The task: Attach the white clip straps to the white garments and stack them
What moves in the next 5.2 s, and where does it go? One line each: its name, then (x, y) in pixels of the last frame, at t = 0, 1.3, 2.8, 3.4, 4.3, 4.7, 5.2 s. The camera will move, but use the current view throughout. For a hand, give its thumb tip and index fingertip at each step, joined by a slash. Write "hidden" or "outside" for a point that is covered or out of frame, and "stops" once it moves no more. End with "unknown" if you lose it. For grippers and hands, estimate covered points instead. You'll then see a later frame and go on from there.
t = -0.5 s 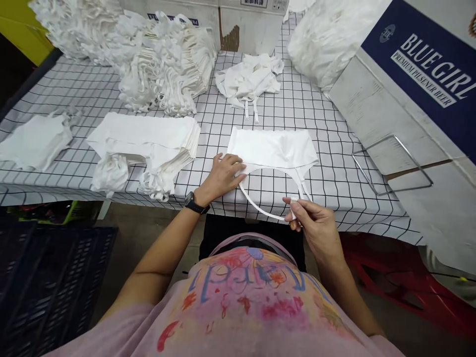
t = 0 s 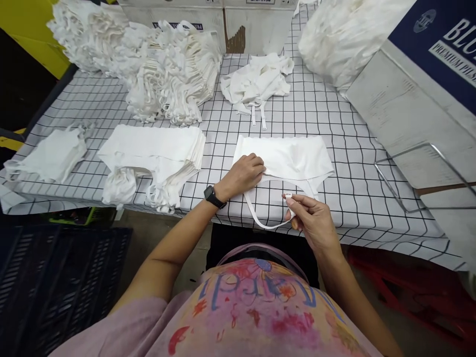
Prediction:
white camisole top with straps: (284, 161) (284, 157) (278, 160) (278, 162) (277, 160) (276, 157) (297, 115)
left hand: (263, 172)/(265, 174) (266, 170)/(267, 174) (230, 166)/(237, 163) (236, 146)/(240, 138) (232, 143)/(234, 142) (228, 139)/(229, 137) (213, 96)/(213, 92)
right hand: (286, 199)/(282, 198) (272, 170)/(271, 177) (316, 163)/(314, 156) unknown

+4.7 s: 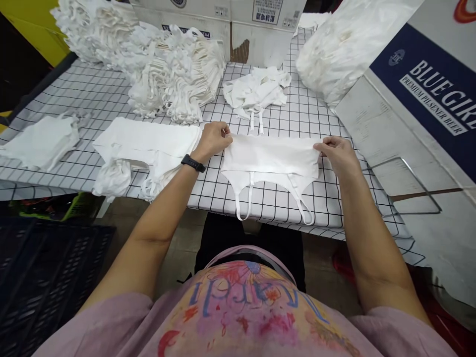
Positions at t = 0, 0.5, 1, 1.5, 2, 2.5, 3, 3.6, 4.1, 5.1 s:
white camisole top with straps: (271, 160) (292, 122) (304, 80) (294, 92) (297, 106) (278, 107) (109, 151) (164, 155) (169, 151) (155, 146)
left hand: (227, 140)/(228, 138) (219, 98)/(219, 95) (214, 32)/(204, 11) (192, 47)/(195, 36) (181, 66)/(189, 57) (130, 61)/(136, 52) unknown
right hand: (314, 147)/(321, 144) (366, 108)/(376, 99) (422, 41)/(438, 23) (427, 50)/(434, 33) (416, 56)/(442, 37) unknown

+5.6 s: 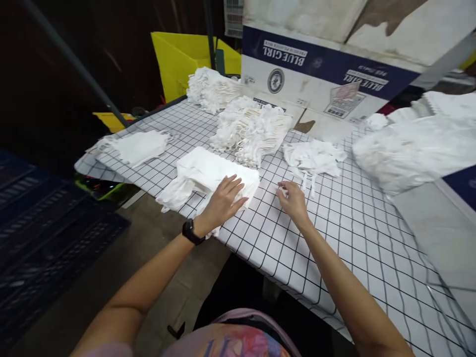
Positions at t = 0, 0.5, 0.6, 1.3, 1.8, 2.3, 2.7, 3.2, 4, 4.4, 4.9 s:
white camisole top with straps: (314, 159) (314, 159) (315, 154) (342, 150) (376, 206) (324, 260) (328, 264) (326, 260) (330, 264) (327, 260) (330, 268)
left hand: (248, 199)/(248, 186) (298, 184)/(301, 180) (294, 171)/(298, 164) (328, 150)/(321, 154) (385, 204)/(365, 187) (298, 274)/(301, 276) (301, 255)/(305, 250) (293, 239)/(294, 240) (283, 257)/(286, 258) (286, 261)/(288, 256) (309, 293)/(305, 270)
right hand: (277, 188)/(276, 183) (313, 165)/(312, 161) (305, 161)/(304, 158) (367, 136)/(362, 142) (454, 185)/(451, 193) (365, 286)/(362, 285) (365, 271)/(363, 265) (363, 266)/(362, 266) (370, 300)/(368, 298) (369, 308)/(369, 310) (392, 335)/(393, 338)

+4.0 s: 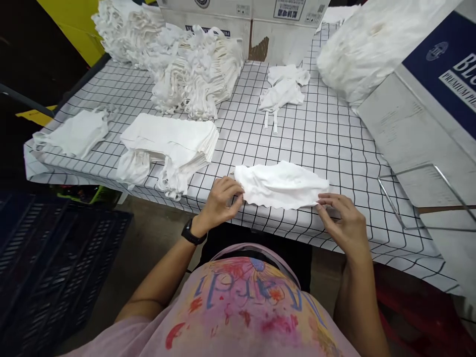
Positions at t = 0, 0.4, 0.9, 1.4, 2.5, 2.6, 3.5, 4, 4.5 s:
white camisole top with straps: (282, 185) (281, 184) (282, 189) (302, 201) (288, 167) (287, 159) (276, 177) (322, 171) (378, 126)
left hand: (241, 193)/(244, 194) (249, 197)/(250, 193) (270, 215)/(266, 199) (248, 184)/(254, 182) (239, 126)/(241, 135) (232, 119)/(235, 127) (296, 140)/(293, 151) (280, 189)/(282, 166) (239, 124)/(244, 123)
right hand: (320, 204)/(319, 203) (319, 210)/(319, 212) (330, 222)/(331, 223) (356, 198)/(357, 195) (341, 179)/(344, 168) (349, 175)/(349, 166) (277, 163)/(281, 157) (386, 103)/(382, 111) outside

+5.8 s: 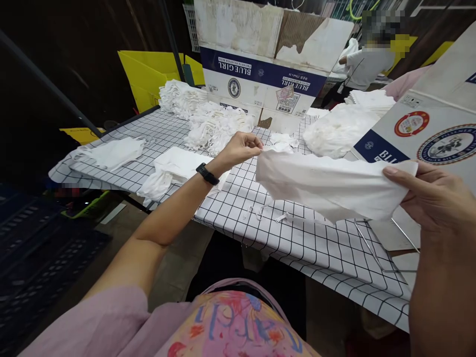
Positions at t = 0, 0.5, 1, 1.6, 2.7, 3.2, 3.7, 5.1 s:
white camisole top with straps: (331, 185) (313, 179) (300, 170) (278, 205) hidden (312, 238) (280, 196) (281, 196)
left hand: (259, 153)/(262, 153) (254, 140)/(255, 139) (250, 132)/(256, 134) (236, 205)/(242, 205) unknown
right hand: (381, 173)/(385, 169) (362, 178)/(367, 177) (368, 178)/(377, 178) (314, 234)/(313, 232) unknown

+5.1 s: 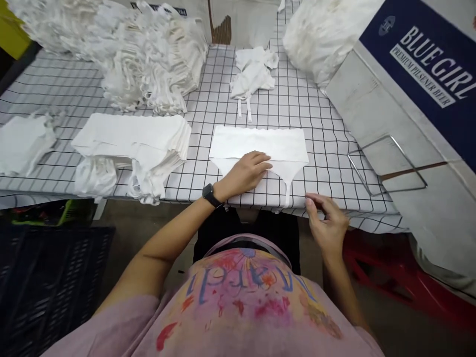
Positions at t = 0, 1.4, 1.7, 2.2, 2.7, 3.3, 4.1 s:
left hand: (266, 172)/(272, 170) (300, 195)/(296, 175) (299, 195)/(295, 174) (299, 195)/(296, 174) (299, 196)/(299, 175) (292, 178)/(296, 171) (274, 160)/(278, 160)
right hand: (309, 201)/(304, 198) (307, 260)/(301, 250) (302, 221)/(297, 215) (290, 233)/(283, 239) (310, 269)/(308, 260) (316, 246)/(313, 227) (300, 204)/(295, 192)

